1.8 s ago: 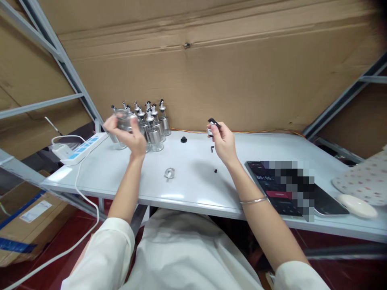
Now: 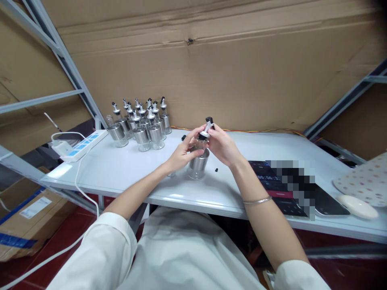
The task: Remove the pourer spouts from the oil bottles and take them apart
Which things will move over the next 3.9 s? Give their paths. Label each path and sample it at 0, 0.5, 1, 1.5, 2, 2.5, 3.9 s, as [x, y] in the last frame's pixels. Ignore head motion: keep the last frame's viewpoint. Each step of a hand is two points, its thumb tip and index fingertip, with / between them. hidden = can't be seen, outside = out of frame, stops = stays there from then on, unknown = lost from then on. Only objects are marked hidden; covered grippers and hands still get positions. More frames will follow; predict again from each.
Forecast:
silver pourer spout with black flip lid: [206, 131] [204, 132] [204, 135] [203, 136] [205, 136] [204, 137] [198, 129]
left hand: [204, 153]/[205, 129] [204, 153]/[202, 132] [204, 154]/[200, 137] [204, 154]/[199, 140] [204, 155]/[197, 141] [205, 157]/[199, 137] [202, 157]/[194, 127]
right hand: [207, 130]/[202, 129] [206, 131]/[201, 131] [205, 135]/[204, 136] [204, 138]/[201, 135] [205, 141]/[206, 136] [204, 140]/[199, 139] [202, 130]/[197, 136]

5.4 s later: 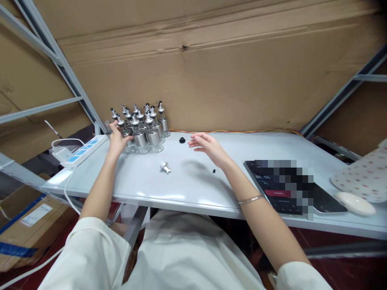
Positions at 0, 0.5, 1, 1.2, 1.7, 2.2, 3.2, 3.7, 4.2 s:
silver pourer spout body: [165, 168] [165, 168] [179, 171] [196, 170] [191, 156] [192, 157] [192, 160] stops
left hand: [134, 137]/[117, 122] [139, 140]/[127, 121] [174, 170]/[182, 173] [194, 176]/[199, 172] [195, 156]/[195, 157] stops
right hand: [195, 136]/[192, 139] [196, 135]/[193, 138] [199, 133]/[197, 135] [200, 132]/[199, 134] [197, 144]/[195, 146] [196, 154]/[193, 155] [215, 174]/[212, 169] [209, 163]/[206, 164] [204, 153]/[200, 155]

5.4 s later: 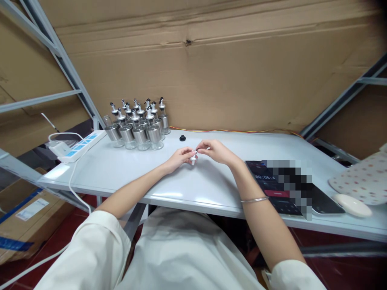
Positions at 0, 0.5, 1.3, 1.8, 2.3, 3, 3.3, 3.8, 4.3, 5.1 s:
silver pourer spout body: [193, 158] [193, 159] [194, 161] [193, 159] [194, 160] [192, 160] [192, 158] [193, 158] [196, 154] [199, 144]
left hand: [197, 153]/[196, 155] [198, 154]/[196, 156] [199, 157]/[197, 158] [198, 155]/[197, 156] [198, 155]/[197, 157] [197, 155]/[195, 157] [197, 152]/[196, 155] [197, 154]/[192, 158] [184, 139]/[184, 137] [184, 137]/[184, 139]
right hand: [198, 151]/[197, 153] [197, 153]/[197, 156] [196, 154]/[204, 160] [196, 150]/[201, 157] [200, 153]/[199, 153] [200, 153]/[198, 155] [196, 151]/[197, 155] [198, 152]/[199, 156] [201, 148]/[200, 151] [204, 140]/[207, 147]

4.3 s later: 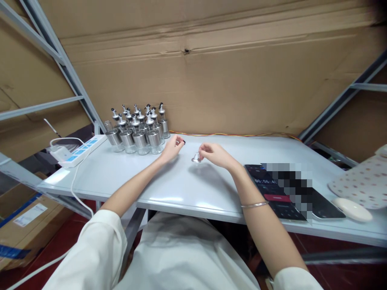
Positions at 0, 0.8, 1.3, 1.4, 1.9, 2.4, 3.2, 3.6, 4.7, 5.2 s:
silver pourer spout body: [196, 158] [198, 148] [199, 154] [197, 153] [195, 151] [195, 153] [195, 155] [195, 158] [198, 156] hidden
black ribbed stopper: [183, 143] [184, 143] [187, 153] [187, 153] [188, 153] [189, 154] [190, 155] [190, 158] [194, 156] [191, 156]
left hand: [183, 143]/[184, 141] [183, 141]/[183, 143] [186, 150]/[185, 153] [186, 149]/[186, 154] [187, 150]/[188, 154] [187, 150]/[187, 155] [190, 158]/[188, 153] [191, 162]/[190, 156] [193, 159]/[192, 150] [194, 158]/[190, 156]
right hand: [200, 152]/[200, 155] [203, 144]/[206, 151] [204, 154]/[204, 152] [202, 153]/[204, 151] [200, 150]/[204, 148] [199, 154]/[197, 154] [195, 156]/[197, 159] [195, 158]/[197, 162] [198, 156]/[195, 156] [195, 157]/[190, 156]

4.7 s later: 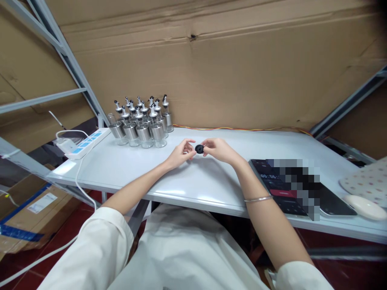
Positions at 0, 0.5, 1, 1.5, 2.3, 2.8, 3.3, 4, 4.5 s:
left hand: [197, 153]/[196, 144] [198, 152]/[194, 149] stops

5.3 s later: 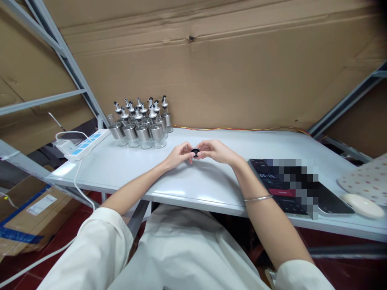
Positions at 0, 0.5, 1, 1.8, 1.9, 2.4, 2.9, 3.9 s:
silver pourer spout body: hidden [196, 143] [196, 145] [202, 150] [201, 151] [193, 151] [198, 157] [197, 153]
black ribbed stopper: [195, 151] [195, 148] [196, 150] [200, 147] [199, 147] [194, 155] [197, 164] [194, 161]
left hand: [197, 154]/[191, 153] [197, 156]/[193, 145] [196, 156]/[193, 148] [195, 160]/[200, 154] [194, 160]/[199, 156] [193, 147]/[194, 149] [199, 159]/[196, 153] [200, 158]/[195, 157]
right hand: [197, 156]/[196, 153] [198, 153]/[200, 148] [200, 152]/[199, 152] [205, 154]/[202, 151] [204, 156]/[201, 154] [200, 157]/[200, 153] [202, 148]/[197, 148] [213, 156]/[210, 156]

